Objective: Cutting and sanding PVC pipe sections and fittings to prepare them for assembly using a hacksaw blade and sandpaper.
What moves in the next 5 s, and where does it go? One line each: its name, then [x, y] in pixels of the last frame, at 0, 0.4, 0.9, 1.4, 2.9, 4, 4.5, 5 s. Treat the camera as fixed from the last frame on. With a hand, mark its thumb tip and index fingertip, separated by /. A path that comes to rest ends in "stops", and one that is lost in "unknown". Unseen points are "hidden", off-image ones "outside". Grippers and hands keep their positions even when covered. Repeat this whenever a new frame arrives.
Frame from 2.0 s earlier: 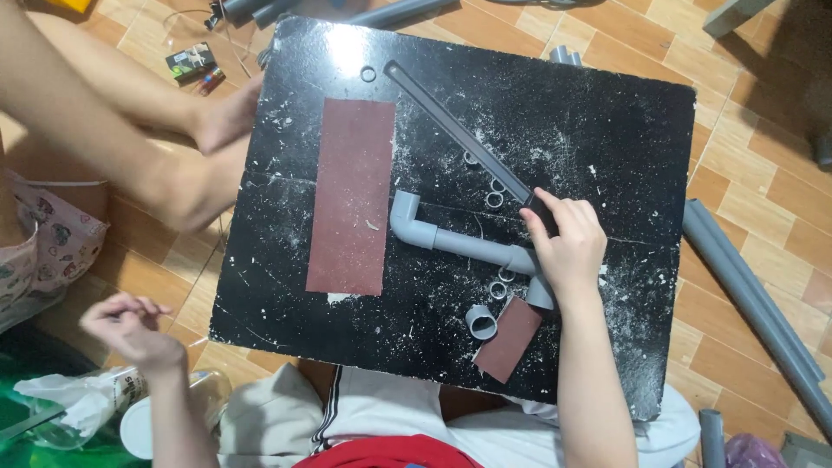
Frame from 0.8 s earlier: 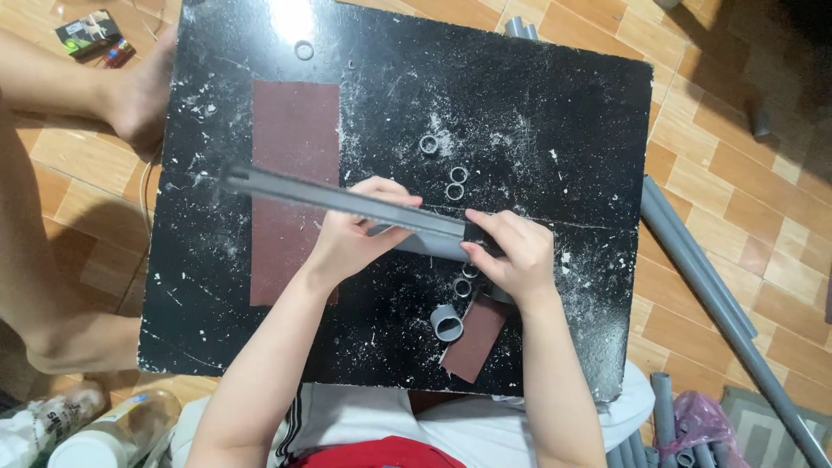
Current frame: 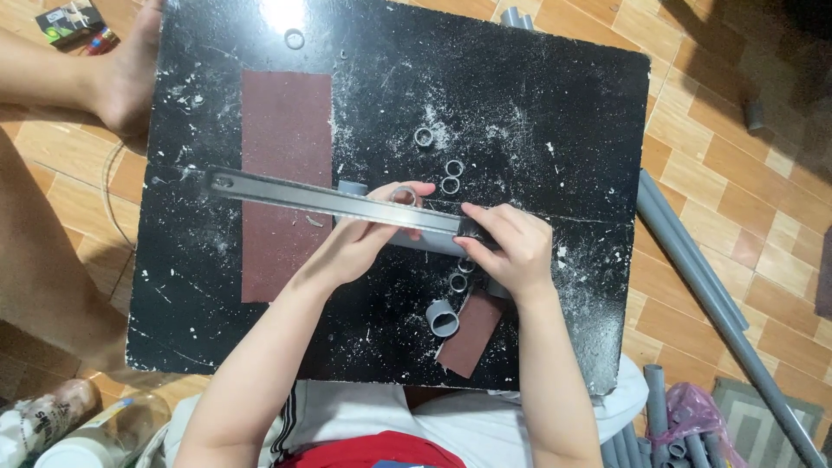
hacksaw blade with black taped end: [348, 205] [350, 206] [353, 218] [346, 227] [323, 266] [315, 242] [317, 229] [314, 229]
small gray PVC ring: [404, 196] [404, 198] [404, 206] [407, 212] [435, 238] [431, 239] stops
left hand: [406, 212]/[432, 191] [402, 212]/[424, 197] [404, 215]/[417, 205] [408, 222]/[423, 226] [436, 240]/[437, 246] [431, 251]/[436, 236] [431, 250]/[435, 230] [436, 257]/[436, 236]
right hand: [456, 232]/[462, 206] [457, 232]/[464, 206] [458, 236]/[466, 209] [454, 240]/[461, 213] [450, 267]/[449, 225] [442, 256]/[437, 223] [440, 262]/[432, 234] [443, 261]/[434, 237]

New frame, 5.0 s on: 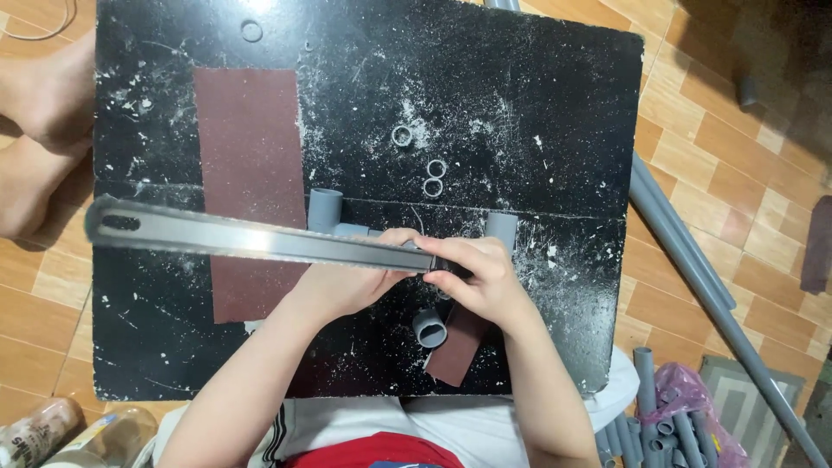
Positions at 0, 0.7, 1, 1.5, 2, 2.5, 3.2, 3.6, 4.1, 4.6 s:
hacksaw blade with black taped end: [276, 242] [266, 250] [267, 252] [274, 263] [277, 246] [279, 244] [261, 263] [254, 277] [258, 281] [261, 281]
small gray PVC ring: [410, 244] [407, 247] [408, 249] [403, 251] [410, 253] [412, 257] [420, 263] stops
left hand: [417, 262]/[417, 235] [400, 251]/[422, 260] [407, 240]/[409, 276] [407, 236]/[389, 281] [399, 249]/[404, 279] [402, 262]/[422, 267] [413, 268]/[425, 281] [408, 263]/[427, 277] [408, 262]/[432, 271] [414, 253]/[433, 271]
right hand: [425, 269]/[414, 242] [429, 278]/[420, 245] [427, 281]/[418, 242] [429, 286]/[415, 241] [430, 291]/[416, 244] [433, 292]/[417, 248] [433, 296]/[421, 248] [429, 301]/[424, 264] stops

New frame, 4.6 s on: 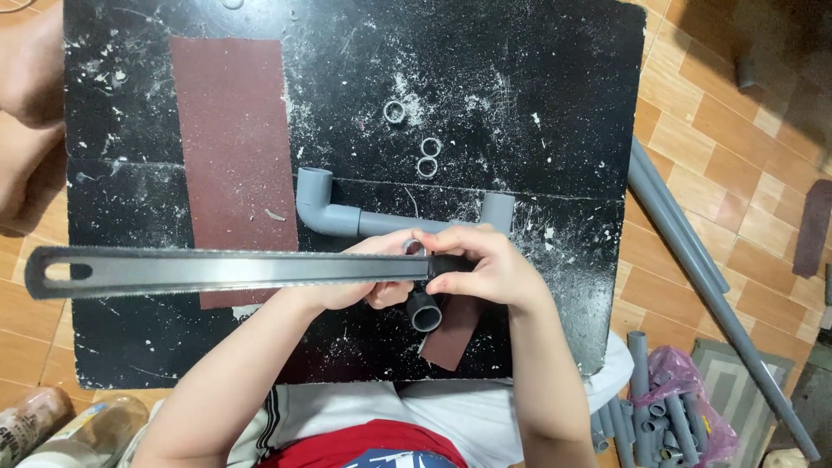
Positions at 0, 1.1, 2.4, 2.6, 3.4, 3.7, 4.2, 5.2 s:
hacksaw blade with black taped end: [247, 269] [242, 244] [270, 202] [268, 207] [273, 287] [286, 289] [297, 279] [298, 290]
small gray PVC ring: [415, 248] [407, 234] [411, 217] [416, 221] [415, 243] stops
left hand: [408, 239]/[427, 258] [406, 229]/[406, 264] [400, 231]/[415, 232] [406, 237]/[412, 233] [406, 249]/[409, 245] [407, 256]/[400, 252] [413, 257]/[404, 254] [402, 261]/[411, 247]
right hand: [428, 291]/[421, 251] [418, 264]/[419, 239] [418, 251]/[424, 218] [421, 247]/[421, 220] [425, 255]/[442, 230] [427, 266]/[447, 226] [437, 266]/[458, 224] [431, 273]/[446, 223]

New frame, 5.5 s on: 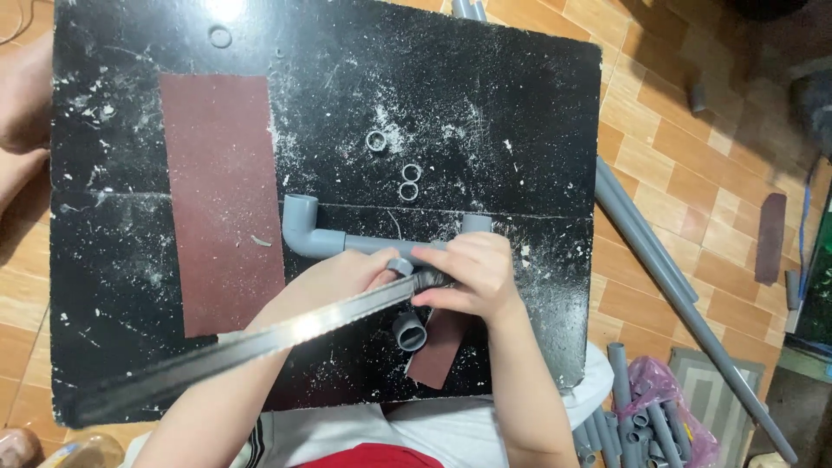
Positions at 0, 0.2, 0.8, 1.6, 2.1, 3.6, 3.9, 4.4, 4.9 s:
hacksaw blade with black taped end: [270, 339] [267, 340] [270, 316] [260, 314] [271, 285] [274, 166] [229, 241] [329, 154] [242, 282]
small gray PVC ring: [400, 266] [400, 269] [395, 262] [397, 258] [396, 255] [400, 256] [401, 255] [402, 255] [399, 245]
left hand: [390, 275]/[403, 272] [390, 273]/[396, 270] [394, 266]/[380, 274] [403, 263]/[391, 286] [389, 262]/[405, 242] [403, 267]/[389, 283] [404, 267]/[386, 281] [399, 259]/[382, 274] [407, 265]/[384, 273]
right hand: [407, 298]/[412, 247] [405, 302]/[409, 250] [407, 292]/[416, 241] [407, 295]/[410, 244] [407, 279]/[417, 234] [415, 257]/[420, 256] [413, 261]/[420, 252] [450, 246]/[449, 232] [409, 257]/[408, 241]

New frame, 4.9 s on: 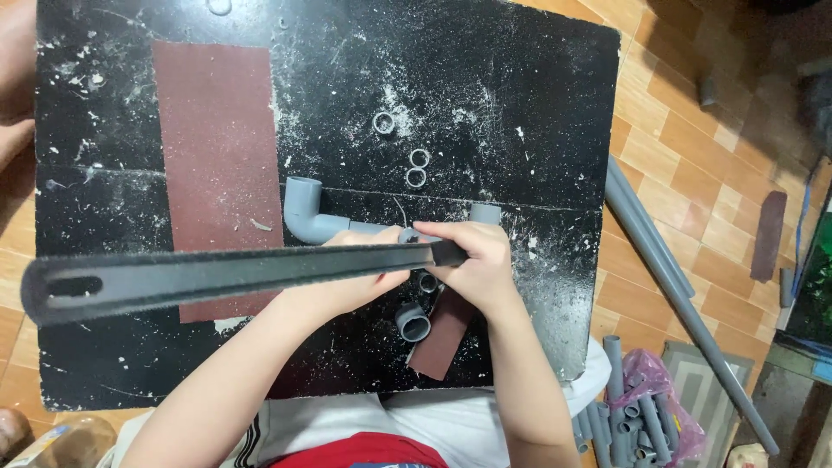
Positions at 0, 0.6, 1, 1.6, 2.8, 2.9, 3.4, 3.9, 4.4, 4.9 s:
hacksaw blade with black taped end: [247, 269] [253, 280] [264, 236] [507, 77] [457, 88] [435, 94] [392, 117] [454, 80] [250, 185] [235, 231]
gray PVC pipe assembly with elbow and tee: [377, 230] [377, 230] [377, 230] [377, 230] [377, 230] [377, 230] [415, 261] [331, 239] stops
left hand: [417, 257]/[393, 265] [418, 258]/[392, 267] [400, 239]/[401, 242] [400, 234]/[401, 224] [400, 233]/[404, 223] [400, 234]/[404, 223] [399, 235]/[402, 223] [394, 233]/[400, 221] [397, 242]/[394, 245] [389, 258]/[398, 248]
right hand: [419, 249]/[419, 233] [417, 248]/[427, 242] [432, 242]/[434, 233] [529, 173]/[541, 167] [503, 176]/[514, 171] [494, 178]/[504, 173] [470, 190]/[477, 182] [489, 180]/[504, 167] [421, 254]/[423, 218] [409, 270]/[409, 224]

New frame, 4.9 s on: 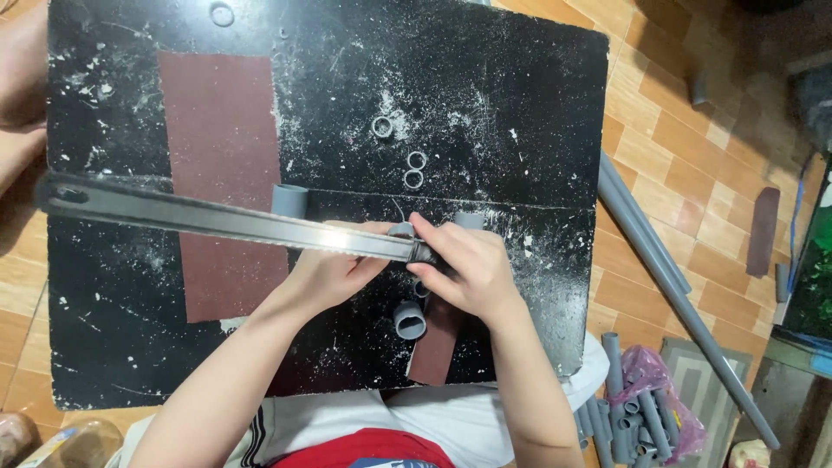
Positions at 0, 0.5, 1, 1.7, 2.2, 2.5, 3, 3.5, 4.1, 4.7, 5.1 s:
hacksaw blade with black taped end: [244, 225] [250, 212] [241, 187] [227, 234] [228, 254] [228, 272] [222, 299] [231, 317] [228, 317] [228, 322] [232, 306]
small gray PVC ring: [402, 230] [403, 235] [402, 234] [399, 247] [397, 250] [394, 256] [396, 265] [397, 272] stops
left hand: [391, 250]/[399, 241] [405, 252]/[395, 248] [403, 256]/[408, 222] [401, 260]/[410, 236] [397, 255]/[409, 250] [393, 258]/[404, 265] [395, 265]/[403, 273] [392, 269]/[402, 277] [396, 269]/[405, 275] [400, 276]/[408, 285] [392, 273]/[404, 279]
right hand: [411, 261]/[410, 217] [414, 263]/[410, 231] [413, 260]/[407, 229] [414, 272]/[412, 243] [418, 278]/[409, 248] [419, 284]/[411, 251] [425, 296]/[415, 257] [429, 300]/[413, 262] [428, 304]/[416, 261] [439, 298]/[419, 266] [431, 298]/[418, 264]

